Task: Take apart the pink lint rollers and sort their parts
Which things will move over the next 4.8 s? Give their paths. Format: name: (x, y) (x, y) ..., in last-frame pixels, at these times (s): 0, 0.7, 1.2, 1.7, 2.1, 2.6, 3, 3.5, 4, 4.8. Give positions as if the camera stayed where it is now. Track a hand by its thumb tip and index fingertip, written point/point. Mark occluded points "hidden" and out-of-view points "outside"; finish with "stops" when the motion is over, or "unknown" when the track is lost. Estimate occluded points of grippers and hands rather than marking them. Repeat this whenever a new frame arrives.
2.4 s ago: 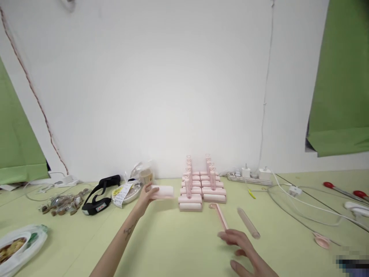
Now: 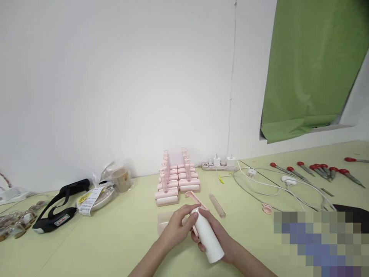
white adhesive paper roll: (208, 237) (189, 201) (192, 225) (174, 211) (178, 212) (185, 217) (203, 238) (204, 246) (183, 212) (196, 236)
translucent pink roller cover: (164, 222) (164, 222) (164, 222) (164, 222) (164, 222) (164, 222) (164, 222) (164, 222) (168, 231) (195, 242)
pink roller frame: (195, 199) (195, 199) (195, 199) (194, 196) (188, 205) (195, 215) (207, 263) (208, 267) (192, 207) (192, 227)
pink round roller end plug: (195, 229) hidden hidden (180, 222) (185, 226) hidden hidden hidden hidden hidden
pink round roller end plug: (196, 212) (195, 207) (194, 203) (168, 195) (172, 196) hidden hidden hidden hidden hidden
left hand: (197, 211)/(202, 204) (190, 210)/(195, 197) (189, 201)/(190, 200) (172, 192)/(171, 194) (176, 194)/(175, 194) (193, 202)/(183, 192) (219, 261)/(211, 216) (211, 271)/(212, 227) (175, 222)/(172, 197) (191, 246)/(187, 224)
right hand: (197, 207)/(191, 224) (203, 202)/(193, 196) (192, 250)/(194, 196) (195, 195)/(197, 196) (188, 200)/(186, 198) (196, 204)/(195, 209) (221, 233)/(218, 229) (227, 245)/(221, 237) (193, 208)/(188, 198) (202, 222)/(195, 217)

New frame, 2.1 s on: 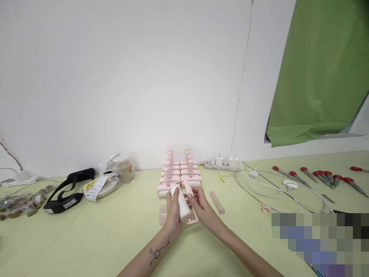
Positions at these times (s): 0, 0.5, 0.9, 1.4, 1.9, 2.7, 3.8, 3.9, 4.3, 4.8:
white adhesive paper roll: (181, 204) (188, 208) (203, 228) (203, 235) (186, 204) (196, 227) (198, 228) stops
translucent pink roller cover: (163, 215) (163, 215) (163, 215) (163, 215) (171, 219) (197, 230) stops
pink roller frame: (191, 198) (197, 208) (207, 251) (209, 254) (194, 200) (193, 219) (197, 219) stops
clear pink handle tube: (217, 202) (217, 202) (217, 202) (217, 202) (217, 202) (217, 202) (207, 195) (204, 202) (198, 209) (193, 210)
left hand: (179, 187)/(177, 188) (195, 196)/(185, 187) (217, 251)/(212, 211) (210, 258)/(212, 220) (176, 213)/(175, 190) (190, 237)/(187, 217) (191, 237)/(187, 218) (191, 238)/(187, 217) (192, 237)/(188, 217) (193, 238)/(186, 223)
right hand: (191, 193)/(188, 192) (198, 198)/(197, 202) (221, 226)/(218, 223) (226, 237)/(220, 230) (195, 202)/(190, 192) (202, 216)/(196, 211) (210, 204)/(211, 199) (210, 207)/(208, 201) (206, 209)/(204, 206) (186, 220)/(194, 205)

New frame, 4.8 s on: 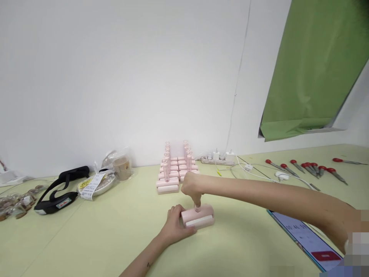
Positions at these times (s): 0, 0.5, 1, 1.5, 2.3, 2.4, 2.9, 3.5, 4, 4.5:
translucent pink roller cover: (200, 225) (200, 228) (201, 231) (201, 226) (206, 229) (206, 225) (206, 226) (203, 224) (197, 222) (197, 220)
pink roller frame: (198, 213) (197, 216) (199, 218) (200, 216) (205, 218) (204, 217) stops
pink heart-shaped handle cap: hidden (190, 178) (201, 182) (198, 186) (200, 185) (199, 184) (200, 181) (199, 184) stops
left hand: (194, 230)/(186, 216) (193, 236)/(185, 220) (207, 199)/(204, 188) (203, 202)/(201, 203) (193, 186)/(199, 199) (197, 186)/(199, 196) (197, 185)/(201, 199) (190, 185)/(204, 200) (191, 184)/(203, 204) (199, 185)/(199, 207)
right hand: (188, 213)/(196, 198) (189, 187)/(190, 185) (196, 182)/(190, 181) (194, 185)/(189, 188) (194, 188)/(187, 194) (195, 188)/(187, 192) (196, 183)/(193, 193) (194, 187)/(197, 198) (190, 191)/(183, 189) (187, 189)/(186, 205)

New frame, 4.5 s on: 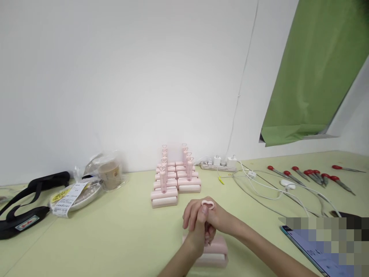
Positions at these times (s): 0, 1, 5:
white adhesive paper roll: (210, 257) (207, 260) (196, 202)
translucent pink roller cover: (210, 263) (202, 264) (197, 209)
pink roller frame: (213, 247) (206, 249) (195, 196)
clear pink handle tube: (206, 227) (206, 228) (194, 182)
pink heart-shaped handle cap: (208, 205) (205, 205) (193, 168)
left hand: (206, 201)/(206, 231) (212, 208)/(219, 222) unknown
right hand: (192, 209)/(191, 231) (215, 263)/(205, 232) (213, 213)/(210, 208)

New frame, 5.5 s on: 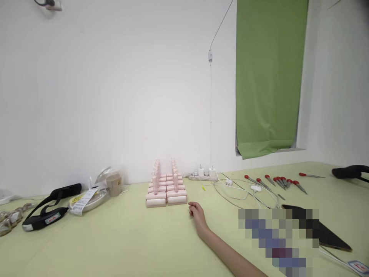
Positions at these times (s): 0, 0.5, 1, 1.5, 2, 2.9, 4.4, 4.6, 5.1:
white adhesive paper roll: (177, 199) (177, 199) (184, 225) (182, 227) (177, 228) (173, 222) (168, 234) (164, 247) (155, 238)
translucent pink roller cover: (177, 202) (177, 202) (184, 228) (181, 230) (176, 230) (170, 212) (136, 210) (132, 206) (132, 206)
pink roller frame: (176, 194) (176, 194) (184, 218) (181, 219) (176, 221) (177, 229) (176, 233) (172, 245) (162, 238)
clear pink handle tube: (176, 185) (176, 185) (183, 206) (181, 206) (177, 207) (190, 244) (182, 230) (179, 240) (174, 236)
pink heart-shaped handle cap: (175, 175) (175, 175) (183, 192) (181, 193) (177, 193) (205, 264) (207, 227) (203, 229) hidden
thin metal pry tool: hidden hidden hidden hidden (210, 220) (189, 207) (181, 203) (171, 214) (174, 220)
right hand: (189, 208)/(188, 207) (178, 204)/(180, 191) (215, 210)/(209, 201) (285, 218)/(289, 221) (214, 219)/(215, 220) (188, 208)/(188, 208) (181, 212)/(181, 212) (175, 218)/(172, 217) (177, 222)/(173, 225)

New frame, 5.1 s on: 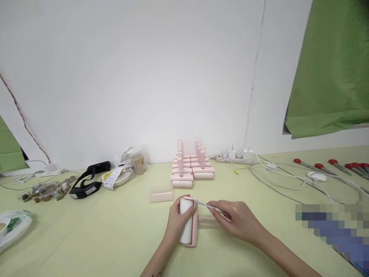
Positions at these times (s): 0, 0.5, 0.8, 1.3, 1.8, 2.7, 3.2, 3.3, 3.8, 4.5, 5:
white adhesive paper roll: (186, 221) (186, 219) (176, 205) (180, 205) (162, 198) (159, 197) (160, 195) (154, 193) (156, 182) (162, 180) (158, 193)
clear pink handle tube: (208, 222) (204, 223) (215, 233) (215, 233) (215, 233) (215, 233) (215, 233) (215, 233) (215, 233) (215, 233) (212, 233)
pink round roller end plug: hidden hidden (176, 189) (186, 204) (167, 194) (164, 192) (165, 189) (169, 183) hidden hidden hidden
thin metal pry tool: (209, 206) (201, 204) (202, 203) (190, 192) (163, 187) (161, 186) (168, 184) (166, 178) (173, 169) (185, 160) (245, 221)
left hand: (197, 205)/(192, 198) (194, 202)/(188, 199) (182, 192)/(174, 187) (185, 209)/(183, 198) (163, 203)/(163, 194) (161, 201)/(161, 193) (161, 199)/(160, 190) (158, 195)/(153, 187) (160, 183)/(154, 176) (165, 186)/(164, 176) (199, 212)/(193, 218)
right hand: (213, 210)/(206, 210) (206, 208)/(203, 210) (208, 206)/(205, 210) (186, 203)/(187, 205) (168, 197)/(169, 197) (164, 193)/(169, 195) (166, 190)/(168, 193) (166, 187)/(168, 190) (175, 167)/(174, 168) (187, 148)/(178, 148) (213, 241)/(215, 232)

